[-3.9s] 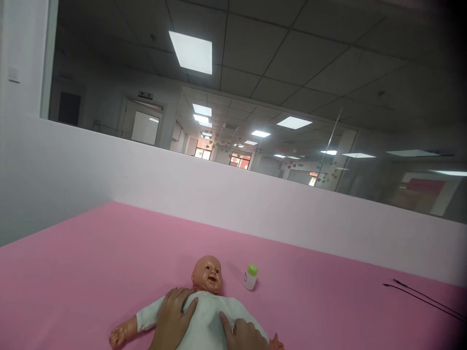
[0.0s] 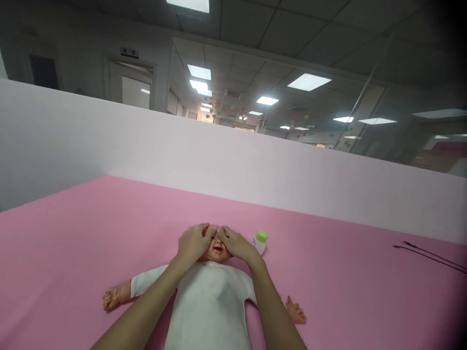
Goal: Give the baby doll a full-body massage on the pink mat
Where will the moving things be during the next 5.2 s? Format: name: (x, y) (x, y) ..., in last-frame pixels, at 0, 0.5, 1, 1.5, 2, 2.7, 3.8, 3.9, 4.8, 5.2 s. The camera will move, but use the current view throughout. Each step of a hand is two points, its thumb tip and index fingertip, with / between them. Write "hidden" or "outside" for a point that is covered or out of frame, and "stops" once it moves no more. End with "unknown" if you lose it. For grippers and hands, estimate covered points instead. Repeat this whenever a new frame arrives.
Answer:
baby doll in white outfit: (210, 303) (209, 310) (210, 304) (211, 298) (208, 292) (211, 285) (208, 306) (208, 305) stops
left hand: (214, 227)/(212, 228) (213, 228)/(210, 238) (211, 228)/(208, 235) (220, 252)/(215, 243) (215, 248)/(213, 229) (189, 268)/(191, 254) (166, 248)/(165, 244) (172, 255)/(171, 246) (170, 259)/(174, 252) (178, 282)/(193, 269)
right hand: (217, 228)/(217, 238) (217, 231)/(218, 241) (219, 233)/(219, 241) (221, 267)/(218, 237) (222, 259)/(223, 242) (242, 273)/(240, 279) (279, 261)/(270, 254) (267, 265)/(259, 253) (252, 275)/(251, 271) (242, 301)/(228, 286)

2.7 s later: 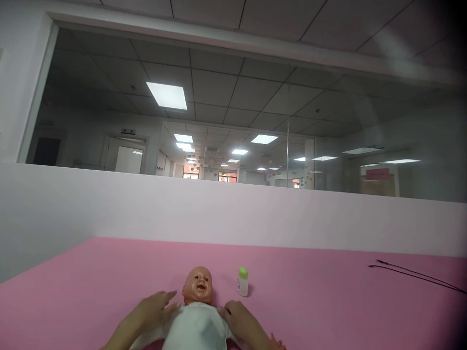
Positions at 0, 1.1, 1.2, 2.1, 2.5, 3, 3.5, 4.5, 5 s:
baby doll in white outfit: (197, 329) (192, 343) stops
left hand: (175, 308)/(178, 299) (156, 290)/(153, 292) (161, 298)/(159, 292) (159, 302)/(162, 299) (166, 323)/(179, 308) (156, 298)/(158, 299) (165, 332)/(183, 314) (164, 312)/(170, 302) (164, 311)/(170, 301)
right hand: (223, 307)/(224, 317) (244, 281)/(242, 281) (237, 288)/(235, 284) (229, 304)/(232, 306) (221, 329)/(210, 318) (233, 302)/(234, 307) (218, 336)/(203, 326) (219, 320)/(216, 309) (219, 328)/(213, 320)

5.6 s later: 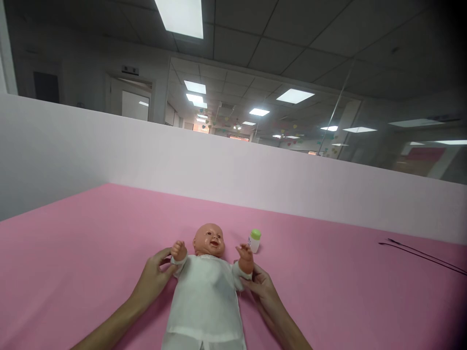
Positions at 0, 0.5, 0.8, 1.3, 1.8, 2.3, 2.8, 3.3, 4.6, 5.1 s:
baby doll in white outfit: (206, 293) (206, 292) (206, 291) (209, 288) (206, 283) (207, 280) (208, 284) (208, 291) (204, 288) (204, 288)
left hand: (180, 261)/(185, 252) (168, 244)/(159, 240) (159, 240)/(145, 228) (151, 249)/(156, 244) (184, 269)/(192, 260) (185, 260)/(192, 260) (185, 259)/(190, 255) (186, 260)/(193, 261) (241, 223)/(255, 235) (215, 235)/(237, 233)
right hand: (239, 277)/(236, 260) (264, 255)/(257, 253) (266, 256)/(273, 257) (268, 268)/(268, 264) (233, 276)/(229, 268) (232, 276)/(228, 269) (235, 275)/(230, 270) (243, 271)/(239, 266) (252, 244)/(249, 233) (213, 274)/(222, 236)

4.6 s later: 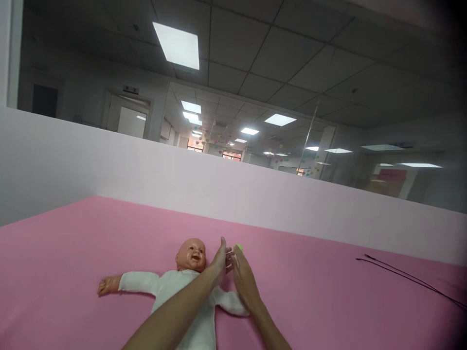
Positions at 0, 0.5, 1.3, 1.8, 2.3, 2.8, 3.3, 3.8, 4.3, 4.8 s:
left hand: (223, 236)/(236, 249) (194, 246)/(217, 245) (161, 286)/(161, 267) (143, 288)/(146, 270) (122, 284)/(107, 295) (117, 282)/(116, 271) (118, 279)/(116, 267) (120, 273)/(125, 264) (159, 244)/(157, 259) (154, 282)/(161, 274)
right hand: (232, 257)/(231, 247) (189, 282)/(201, 248) (215, 298)/(225, 279) (229, 302)/(231, 288) (250, 299)/(255, 311) (249, 296)/(254, 299) (246, 299)/(247, 306) (251, 295)/(247, 294) (228, 265)/(226, 262) (218, 296)/(216, 288)

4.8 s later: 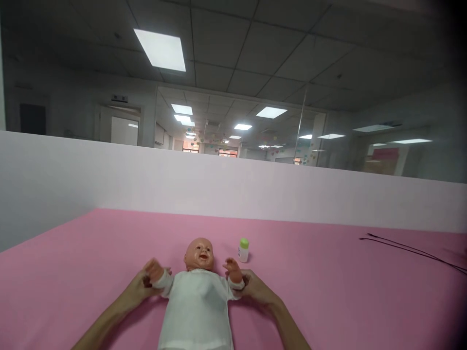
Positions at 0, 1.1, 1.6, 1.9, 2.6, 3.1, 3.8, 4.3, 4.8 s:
left hand: (166, 285)/(172, 276) (166, 288)/(168, 287) (169, 268)/(165, 284) (171, 267)/(170, 277) (167, 269)/(169, 279) (167, 281)/(170, 275) (167, 265)/(171, 270) (161, 298)/(159, 294) (166, 265)/(167, 274)
right hand: (230, 291)/(227, 283) (225, 289)/(225, 291) (226, 276)/(223, 281) (223, 275)/(225, 286) (226, 278)/(224, 287) (226, 286)/(224, 286) (226, 273)/(217, 275) (224, 302)/(226, 300) (234, 268)/(222, 277)

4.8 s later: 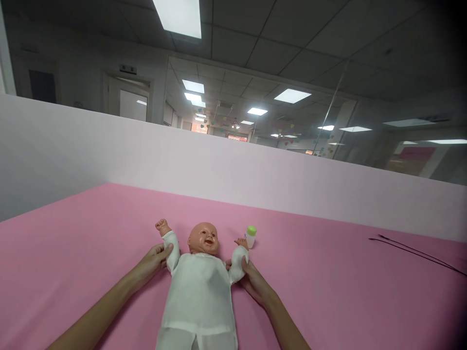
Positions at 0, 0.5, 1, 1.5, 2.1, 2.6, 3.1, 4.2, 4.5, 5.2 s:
left hand: (175, 244)/(176, 253) (175, 257)/(179, 245) (176, 258)/(179, 257) (175, 253)/(178, 252) (176, 257)/(180, 253) (177, 257)/(178, 253) (175, 254)/(181, 242) unknown
right hand: (243, 255)/(230, 261) (233, 274)/(229, 267) (231, 270)/(229, 263) (239, 255)/(232, 253) (231, 266)/(225, 257) (228, 273)/(224, 262) (230, 274)/(226, 267) (229, 271)/(227, 264) (228, 257)/(224, 255) (232, 270)/(228, 264)

